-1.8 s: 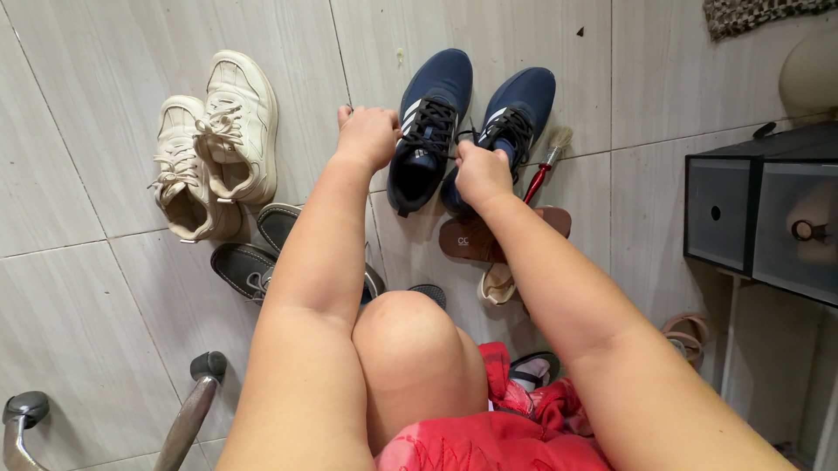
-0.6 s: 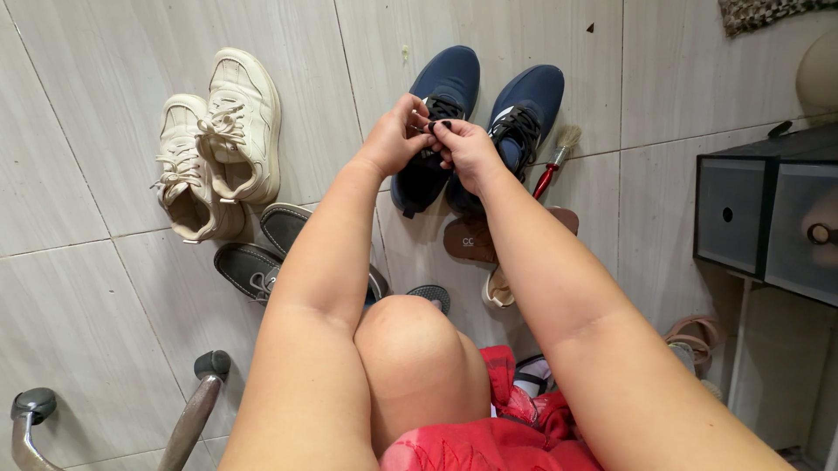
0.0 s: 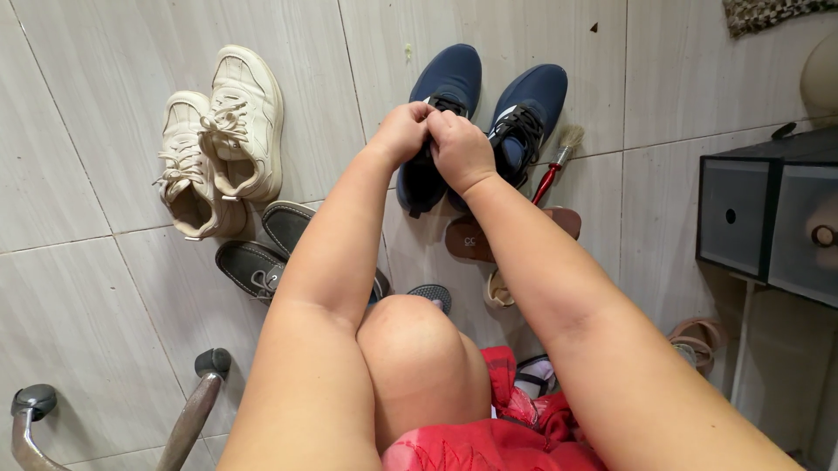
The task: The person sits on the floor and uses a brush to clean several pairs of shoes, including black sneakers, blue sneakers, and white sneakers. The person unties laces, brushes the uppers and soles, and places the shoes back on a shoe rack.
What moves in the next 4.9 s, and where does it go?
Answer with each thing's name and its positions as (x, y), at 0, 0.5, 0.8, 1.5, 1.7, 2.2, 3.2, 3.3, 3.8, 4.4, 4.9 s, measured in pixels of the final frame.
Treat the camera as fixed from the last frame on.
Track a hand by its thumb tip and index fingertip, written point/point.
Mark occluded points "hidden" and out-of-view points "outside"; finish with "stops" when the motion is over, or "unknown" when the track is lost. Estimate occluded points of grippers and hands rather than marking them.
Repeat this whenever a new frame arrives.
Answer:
navy sneaker with white stripes: (439, 111) (436, 124) (429, 120) (440, 105) (440, 98) (735, 2) outside outside outside outside outside
red-handled brush: (555, 165) (555, 165) (555, 165) (602, 179) (647, 179) hidden hidden hidden hidden hidden hidden
left hand: (435, 122)/(439, 120) (416, 119)/(408, 109) (423, 145)/(401, 166) (406, 122)/(410, 146) (410, 115)/(415, 125) (610, 62)/(644, 31) outside outside outside (802, 269)/(800, 228) (827, 220)/(834, 189)
right hand: (433, 139)/(433, 130) (438, 164)/(445, 159) (517, 162)/(535, 146) (535, 195)/(536, 183) (557, 161)/(562, 166) outside outside outside outside outside outside

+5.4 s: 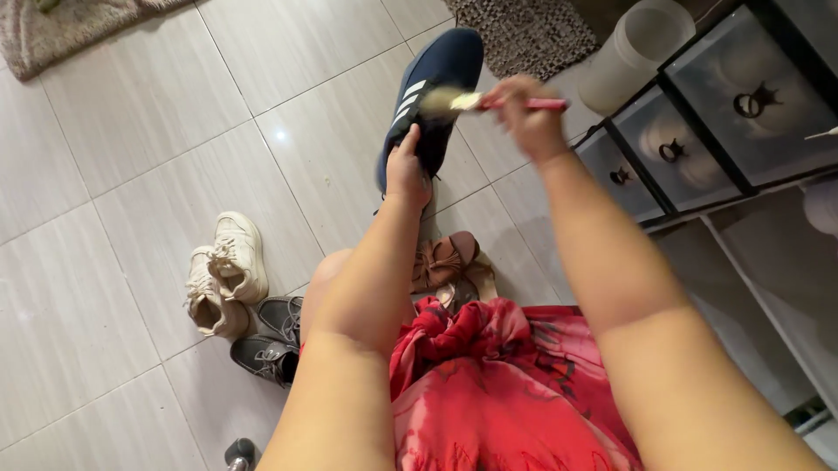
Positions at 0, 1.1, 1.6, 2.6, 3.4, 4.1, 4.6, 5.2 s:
navy sneaker with white stripes: (427, 102) (457, 112) (439, 116) (439, 98) (593, 219) outside outside outside
red-handled brush: (492, 102) (477, 142) (502, 96) (511, 206) (641, 294) outside outside outside
left hand: (412, 127)/(421, 119) (379, 130)/(430, 126) (358, 131)/(415, 115) (382, 122)/(418, 98) (549, 187)/(569, 190) outside outside outside
right hand: (494, 95)/(489, 109) (490, 120)/(490, 126) (506, 92)/(502, 106) (515, 202)/(512, 202) (634, 280)/(631, 285) outside outside outside

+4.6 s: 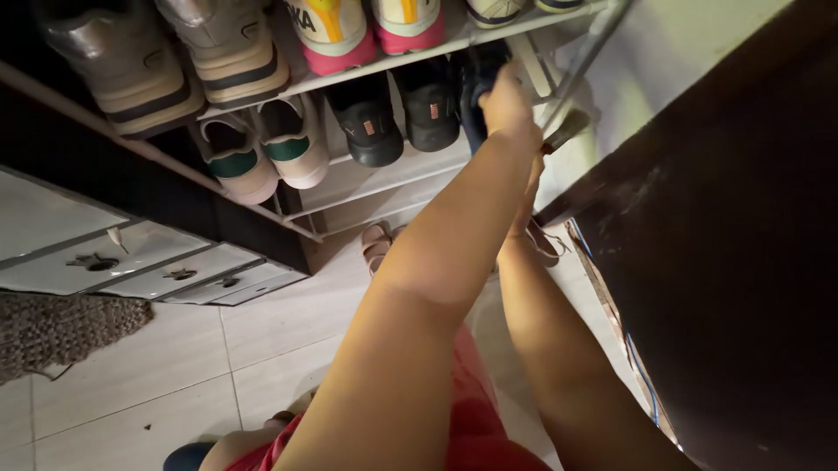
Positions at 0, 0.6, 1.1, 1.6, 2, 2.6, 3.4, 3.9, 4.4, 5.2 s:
navy sneaker with white stripes: (482, 89) (499, 74) (499, 84) (489, 79) (495, 84) (498, 79) (443, 101) hidden hidden hidden
navy sneaker with white stripes: (190, 458) (190, 458) (190, 458) (190, 458) (190, 458) (190, 458) (190, 458) (190, 458) outside outside
red-handled brush: (557, 136) (539, 86) (525, 100) (516, 87) (522, 95) (522, 86) (295, 255) outside outside outside
left hand: (514, 56)/(501, 82) (432, 124)/(412, 73) (396, 122)/(404, 87) (426, 132)/(408, 81) (428, 121)/(419, 88) (450, 111)/(432, 82) (339, 256)/(342, 226) outside outside outside
right hand: (483, 177)/(519, 155) (481, 117)/(541, 80) (490, 114)/(538, 91) (474, 115)/(522, 90) (488, 112)/(529, 93) (481, 108)/(526, 85) (376, 222)/(396, 202) (230, 465)/(243, 466) outside (316, 470)/(311, 459)

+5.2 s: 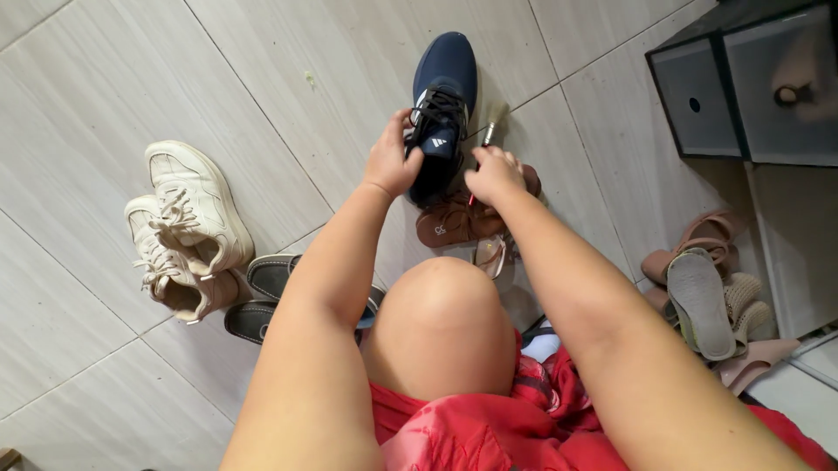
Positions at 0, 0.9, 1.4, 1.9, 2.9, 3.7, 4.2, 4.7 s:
navy sneaker with white stripes: (440, 118) (419, 131) (416, 160) (419, 153) (429, 130) (430, 134) (427, 134) (420, 132)
left hand: (418, 146)/(410, 106) (394, 140)/(383, 143) (446, 79)/(443, 77) (445, 74)/(453, 79) (434, 71)/(442, 89) (414, 88)/(428, 95) (437, 101)/(440, 116) (386, 142)/(387, 130)
right hand: (470, 179)/(472, 157) (460, 161)/(461, 163) (448, 103)/(435, 94) (435, 96)/(427, 100) (427, 144)/(425, 133) (447, 104)/(445, 102) (445, 115)/(452, 114) (485, 156)/(504, 127)

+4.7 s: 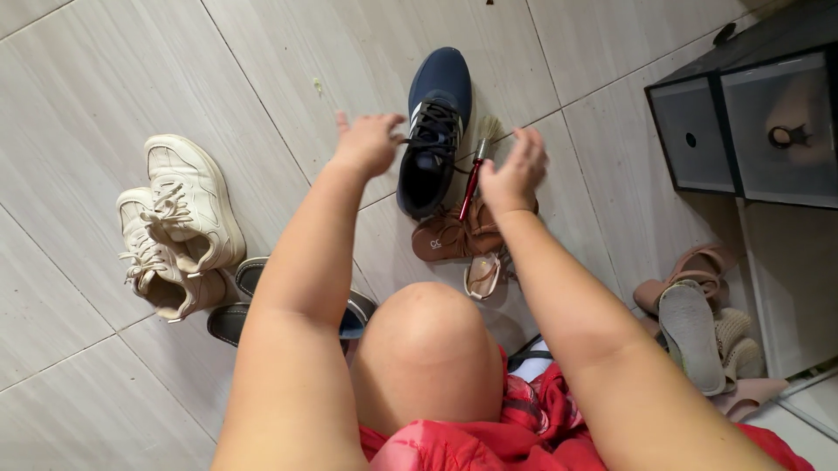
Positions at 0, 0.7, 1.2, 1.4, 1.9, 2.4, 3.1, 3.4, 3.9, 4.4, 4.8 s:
navy sneaker with white stripes: (433, 131) (437, 133) (438, 134) (436, 133) (437, 133) (438, 134) (438, 129) (432, 133) (441, 107) (640, 25) outside
red-handled brush: (477, 165) (477, 165) (477, 165) (477, 165) (477, 165) (477, 165) (477, 165) (477, 165) (514, 176) outside hidden
left hand: (396, 138)/(398, 126) (434, 136)/(441, 137) (442, 145)/(446, 138) (441, 145)/(439, 122) (437, 140)/(434, 137) (438, 132)/(435, 137) (433, 134)/(433, 137) (417, 129)/(418, 130) (443, 144)/(438, 156) (574, 17)/outside outside
right hand: (492, 163)/(515, 137) (463, 130)/(455, 134) (446, 141)/(439, 139) (443, 134)/(439, 140) (441, 137)/(435, 137) (438, 146)/(445, 141) (437, 144)/(442, 139) (433, 183)/(439, 181) (476, 191)/(493, 153) outside unknown

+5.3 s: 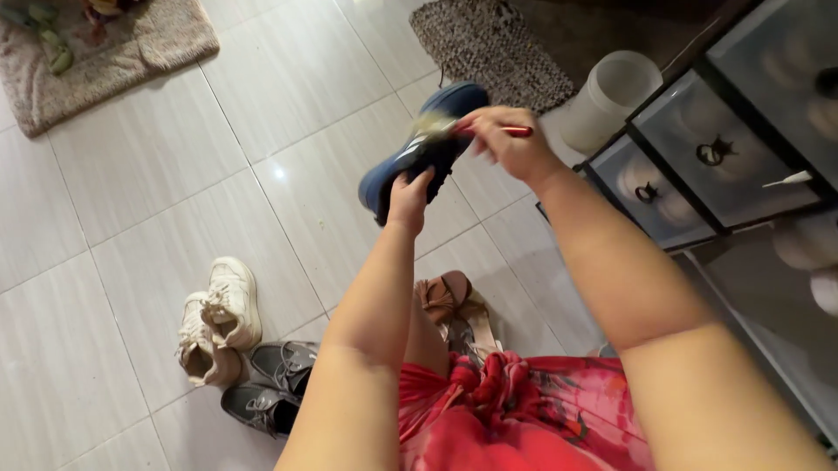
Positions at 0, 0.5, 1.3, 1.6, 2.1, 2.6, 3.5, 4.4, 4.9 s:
navy sneaker with white stripes: (419, 150) (416, 152) (437, 116) (418, 122) (437, 129) (411, 110) (392, 105) (468, 127) (439, 174)
red-handled brush: (469, 128) (520, 82) (530, 103) (507, 188) (486, 136) (495, 207) (500, 218) (506, 150) (490, 149)
left hand: (429, 165)/(428, 160) (432, 165)/(432, 158) (391, 130)/(417, 118) (381, 128)/(409, 118) (384, 133)/(420, 122) (372, 115)/(397, 98) (364, 125)/(382, 107) (412, 141)/(449, 135) (487, 192)/(488, 179)
right hand: (485, 115)/(470, 121) (521, 78)/(505, 81) (533, 104)/(515, 108) (504, 171)/(488, 181) (503, 149)/(485, 149) (493, 212)/(482, 201) (493, 224)/(483, 213) (533, 134)/(522, 140) (492, 126)/(489, 147)

